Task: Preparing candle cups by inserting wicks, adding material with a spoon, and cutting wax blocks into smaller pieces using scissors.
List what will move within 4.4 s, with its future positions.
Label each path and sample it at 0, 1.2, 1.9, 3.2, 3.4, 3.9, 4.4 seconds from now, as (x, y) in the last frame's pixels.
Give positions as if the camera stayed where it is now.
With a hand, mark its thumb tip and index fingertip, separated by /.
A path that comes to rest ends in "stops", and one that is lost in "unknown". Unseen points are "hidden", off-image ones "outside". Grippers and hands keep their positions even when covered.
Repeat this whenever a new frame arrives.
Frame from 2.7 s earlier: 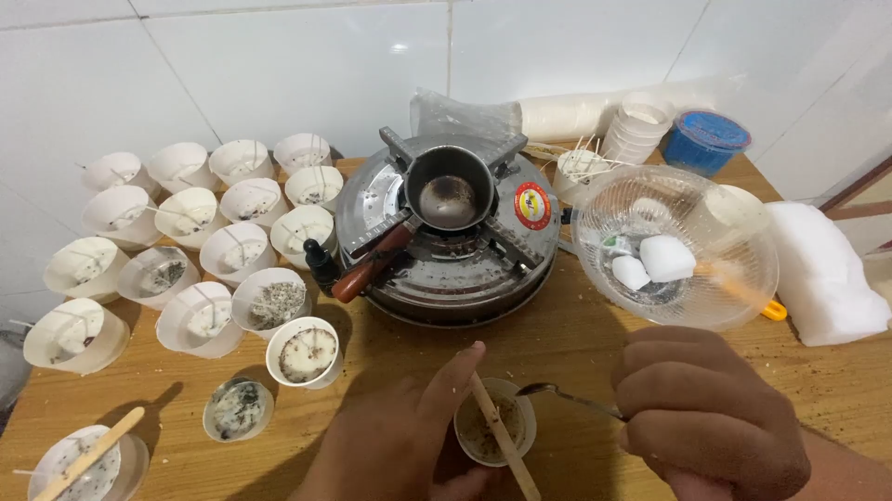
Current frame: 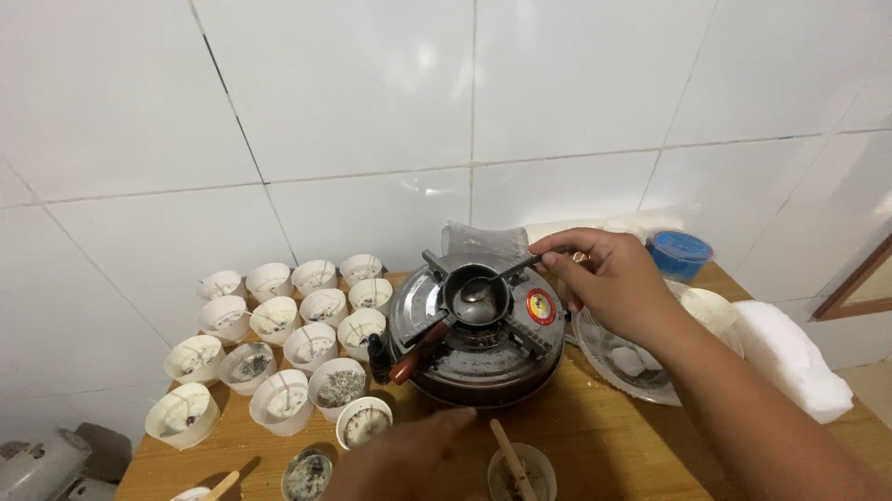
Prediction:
metal spoon: (507, 273) (543, 239) (540, 258) (529, 274) (529, 274) (525, 286) (527, 278)
left hand: (477, 489)/(464, 405) (415, 382)/(401, 364) stops
right hand: (546, 261)/(531, 259) (600, 220)/(584, 212) (593, 236)/(575, 230) (563, 274)/(563, 266) (560, 278)/(566, 273) (545, 291)/(550, 288) (551, 283)/(554, 275)

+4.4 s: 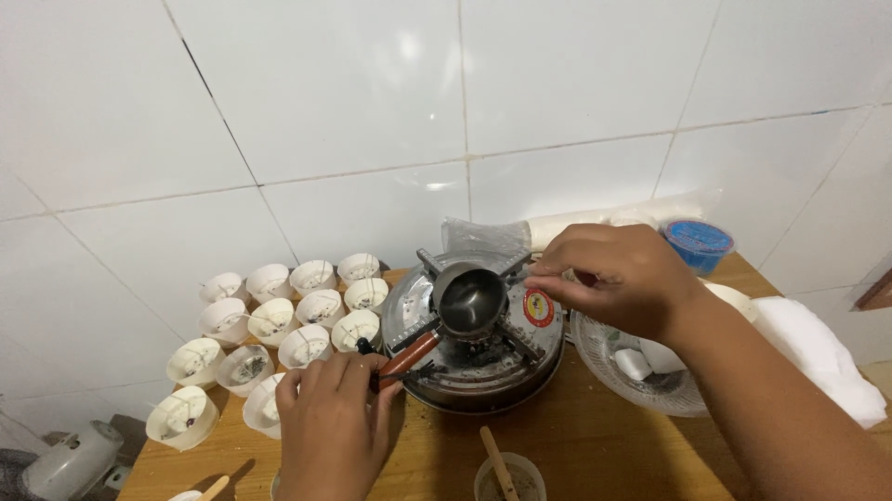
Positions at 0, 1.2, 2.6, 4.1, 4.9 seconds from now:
left hand: (394, 385)/(381, 363) (408, 390)/(388, 343) outside/(471, 496) (487, 499)/(470, 464) outside/(472, 483)
right hand: (532, 286)/(536, 277) (559, 269)/(575, 262) (529, 475)/(533, 477) (576, 400)/(562, 395) (555, 251)/(569, 259)

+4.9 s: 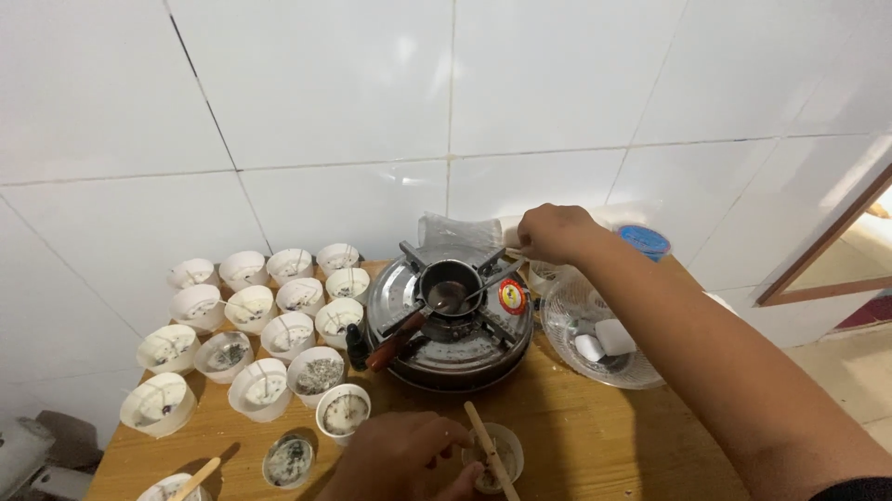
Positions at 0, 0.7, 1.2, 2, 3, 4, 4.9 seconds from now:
small clear bag of dried flowers: (516, 248) (517, 250) (538, 201) (489, 403) (466, 402) (469, 408) (470, 426)
left hand: (478, 465)/(467, 447) (478, 469)/(466, 455) (476, 455)/(464, 440) (469, 469)/(481, 411) (464, 432)/(474, 437) (472, 441)/(481, 436) (468, 446)/(468, 439)
right hand: (530, 247)/(542, 255) (529, 244)/(521, 251) (565, 189)/(559, 193) (520, 372)/(528, 380) (503, 410)/(506, 402) (489, 432)/(488, 429) (474, 444)/(484, 439)

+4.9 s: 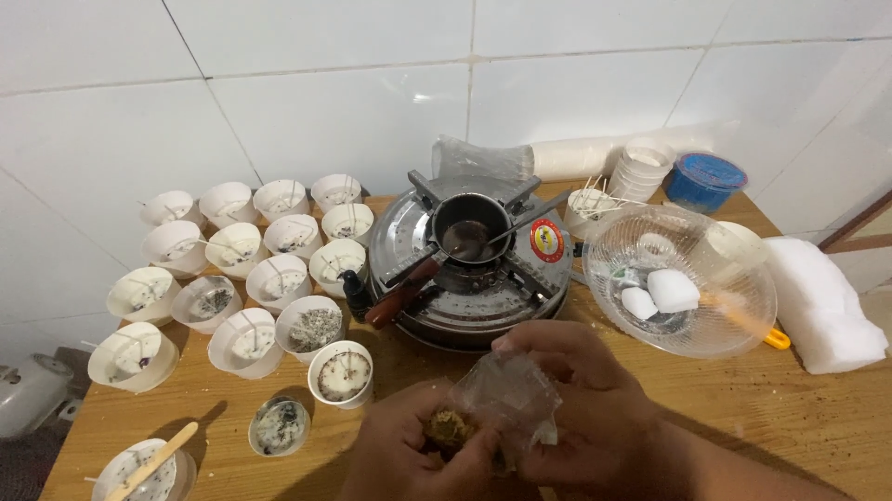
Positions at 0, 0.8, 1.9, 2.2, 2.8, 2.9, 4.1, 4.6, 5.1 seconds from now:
small clear bag of dried flowers: (495, 413) (493, 427) (499, 438) (494, 430) (478, 389) (481, 386) (567, 167) (561, 176) (561, 176)
small yellow dried flower piece: hidden hidden hidden hidden (554, 402) (559, 404) hidden hidden (511, 413)
left hand: (491, 430)/(490, 420) (476, 445)/(481, 446) (493, 472)/(484, 464) (489, 466)/(476, 465) (473, 421)/(473, 417) (475, 417)/(474, 414) (455, 397)/(462, 398) (506, 454)/(503, 419) (513, 428)/(506, 406)
right hand: (499, 433)/(512, 426) (492, 461)/(493, 384) (490, 458)/(497, 452) (523, 433)/(506, 430) (558, 402)/(558, 399) (559, 405)/(565, 403) (603, 137)/(595, 147) (549, 396)/(554, 401) (521, 404)/(521, 414)

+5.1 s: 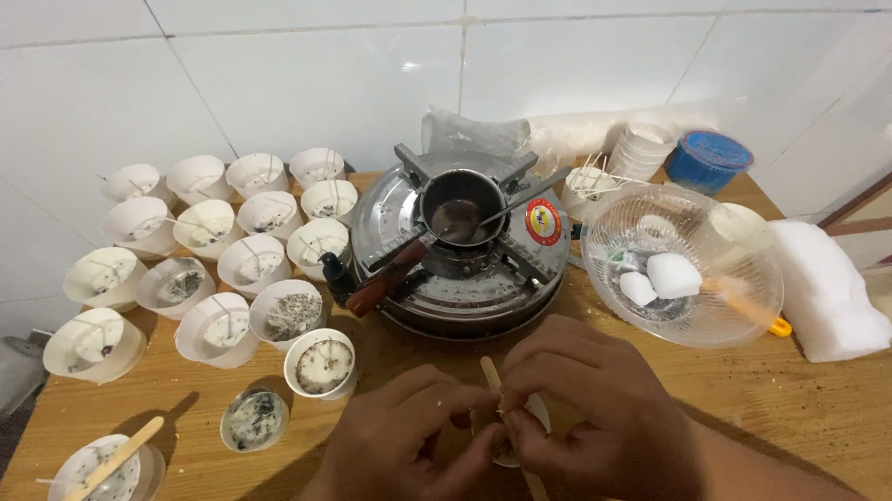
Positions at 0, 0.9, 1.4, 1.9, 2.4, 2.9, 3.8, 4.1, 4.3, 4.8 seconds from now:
small yellow dried flower piece: (500, 409) (495, 402) (495, 398) (494, 401) (486, 394) (487, 397) (504, 410) (503, 413) (508, 412) (497, 410)
left hand: (502, 425)/(495, 402) (488, 408)/(485, 404) (486, 405)/(483, 407) (491, 408)/(483, 407) (483, 402)/(480, 401) (486, 407)/(482, 403) (495, 421)/(497, 419) stops
right hand: (512, 400)/(511, 412) (505, 398)/(504, 393) (506, 399)/(502, 393) (504, 399)/(506, 397) (531, 395)/(536, 393) (538, 398)/(528, 410) (513, 413)/(508, 406) (510, 408)/(511, 408) (518, 401)/(519, 402) (537, 409)/(543, 413)

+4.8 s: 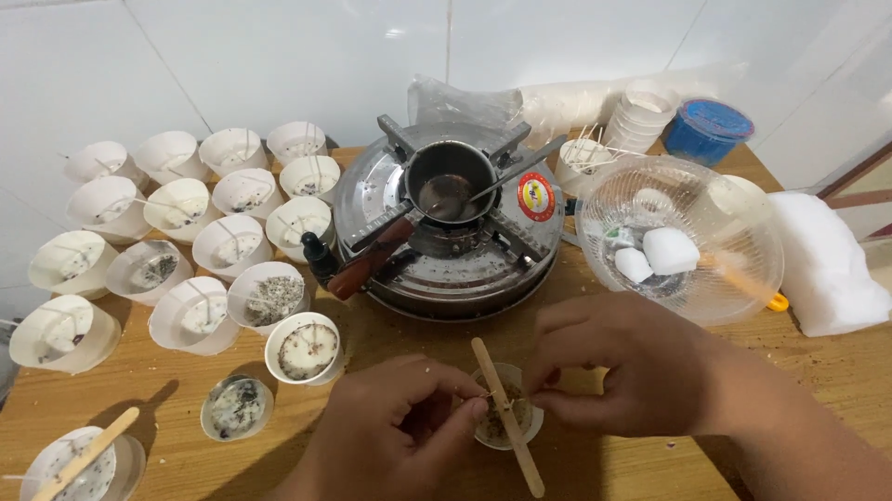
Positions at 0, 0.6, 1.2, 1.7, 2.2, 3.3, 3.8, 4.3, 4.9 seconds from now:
left hand: (481, 405)/(483, 399) (480, 410)/(485, 403) (486, 412)/(493, 403) (476, 418)/(485, 411) (474, 414)/(482, 405) (475, 407)/(488, 390) (480, 414)/(494, 382) (488, 408)/(477, 403) (486, 397)/(472, 411)
right hand: (528, 396)/(535, 399) (530, 404)/(540, 404) (521, 384)/(520, 384) (524, 366)/(523, 370) (521, 367)/(521, 372) (517, 387)/(530, 386) (518, 385)/(528, 386) (518, 389)/(508, 385) (529, 400)/(476, 397)

